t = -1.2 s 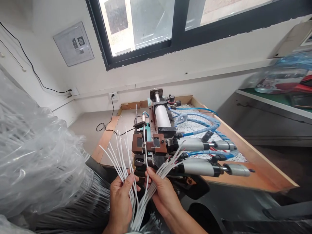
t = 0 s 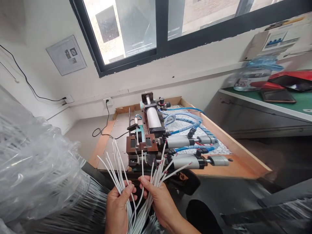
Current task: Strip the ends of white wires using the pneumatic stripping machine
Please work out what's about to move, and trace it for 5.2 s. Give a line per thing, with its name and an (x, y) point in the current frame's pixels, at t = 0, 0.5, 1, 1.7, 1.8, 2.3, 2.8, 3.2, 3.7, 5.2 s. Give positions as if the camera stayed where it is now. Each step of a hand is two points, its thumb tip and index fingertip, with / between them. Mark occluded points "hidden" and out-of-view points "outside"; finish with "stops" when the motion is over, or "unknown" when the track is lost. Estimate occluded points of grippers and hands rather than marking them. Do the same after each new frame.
bundle of white wires: (137, 211) (137, 208) (137, 208) (138, 225) (138, 232) outside outside outside (127, 215) (137, 204)
left hand: (130, 184)/(131, 181) (131, 181)/(130, 179) (141, 191)/(141, 190) (128, 189)/(130, 192) (127, 189)/(128, 186) (122, 202)/(126, 194) (115, 206)/(121, 208) (129, 210)/(130, 204) (125, 186)/(128, 184) (132, 181)/(133, 180)
right hand: (141, 176)/(140, 182) (140, 168)/(139, 172) (136, 172)/(135, 176) (141, 183)/(139, 186) (142, 184)/(140, 186) outside outside (202, 202)/(206, 190) (134, 189)/(131, 196) (143, 178)/(142, 185)

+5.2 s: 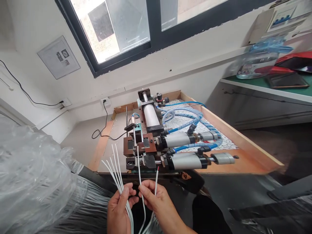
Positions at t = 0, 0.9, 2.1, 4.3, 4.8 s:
bundle of white wires: (134, 211) outside outside (132, 221) (136, 229)
left hand: (129, 187)/(131, 185) (127, 181)/(129, 178) (119, 195)/(126, 194) (120, 189)/(125, 185) (121, 182)/(130, 177)
right hand: (140, 183)/(140, 190) (151, 228)/outside unknown

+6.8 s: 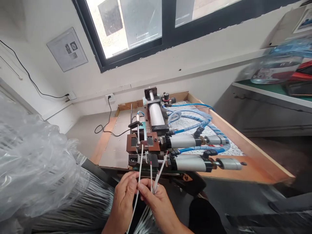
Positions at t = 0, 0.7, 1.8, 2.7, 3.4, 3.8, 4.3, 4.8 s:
bundle of white wires: (142, 218) (142, 230) outside outside outside (135, 219) (137, 200) outside
left hand: (134, 177)/(141, 173) (129, 175)/(136, 171) (152, 229)/(157, 226) (145, 228)/(142, 221) (129, 192)/(129, 194) (118, 173)/(118, 176) (121, 170)/(122, 171) (131, 183)/(133, 183)
right hand: (138, 183)/(135, 191) (141, 182)/(138, 189) outside outside (141, 223)/(139, 229) (143, 178)/(141, 183) (142, 167)/(140, 171) (146, 216)/(142, 228)

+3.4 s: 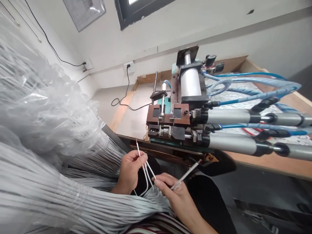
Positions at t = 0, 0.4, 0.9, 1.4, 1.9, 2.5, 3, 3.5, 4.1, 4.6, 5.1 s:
bundle of white wires: (136, 205) (156, 175) (161, 160) (160, 207) (134, 217) (112, 190) (115, 162) (117, 149) (103, 162) (87, 178) (87, 178)
bundle of white wires: hidden hidden hidden hidden hidden (65, 206) (65, 206) (65, 206) (84, 206) (124, 206) (151, 205)
left hand: (147, 156)/(146, 157) (136, 138)/(136, 141) (140, 136)/(140, 137) (150, 148)/(151, 149) (139, 149)/(139, 149) (112, 167)/(125, 180) (116, 152)/(127, 150) unknown
right hand: (155, 181)/(152, 184) (163, 146)/(159, 150) (164, 135)/(160, 140) (164, 177)/(157, 184) (185, 193)/(184, 194) (155, 197)/(158, 197) (128, 169)/(129, 147) (129, 157)/(126, 145) (119, 175)/(118, 157) (161, 175)/(137, 192) (145, 164)/(146, 167)

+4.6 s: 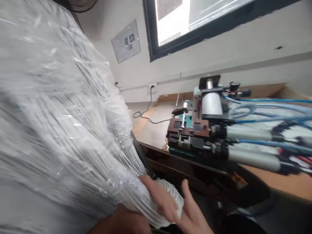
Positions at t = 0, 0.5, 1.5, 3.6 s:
bundle of white wires: (144, 192) (168, 207) (158, 160) (157, 158)
right hand: (179, 174)/(156, 183) (164, 166)/(165, 168) (157, 180)/(157, 174) unknown

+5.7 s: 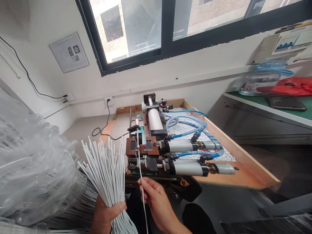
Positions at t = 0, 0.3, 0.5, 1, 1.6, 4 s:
bundle of white wires: hidden (113, 188) (112, 187) (114, 201) (115, 203) (124, 157)
right hand: (142, 178)/(137, 182) (142, 186)/(138, 192) (142, 203)/(139, 212) outside outside unknown

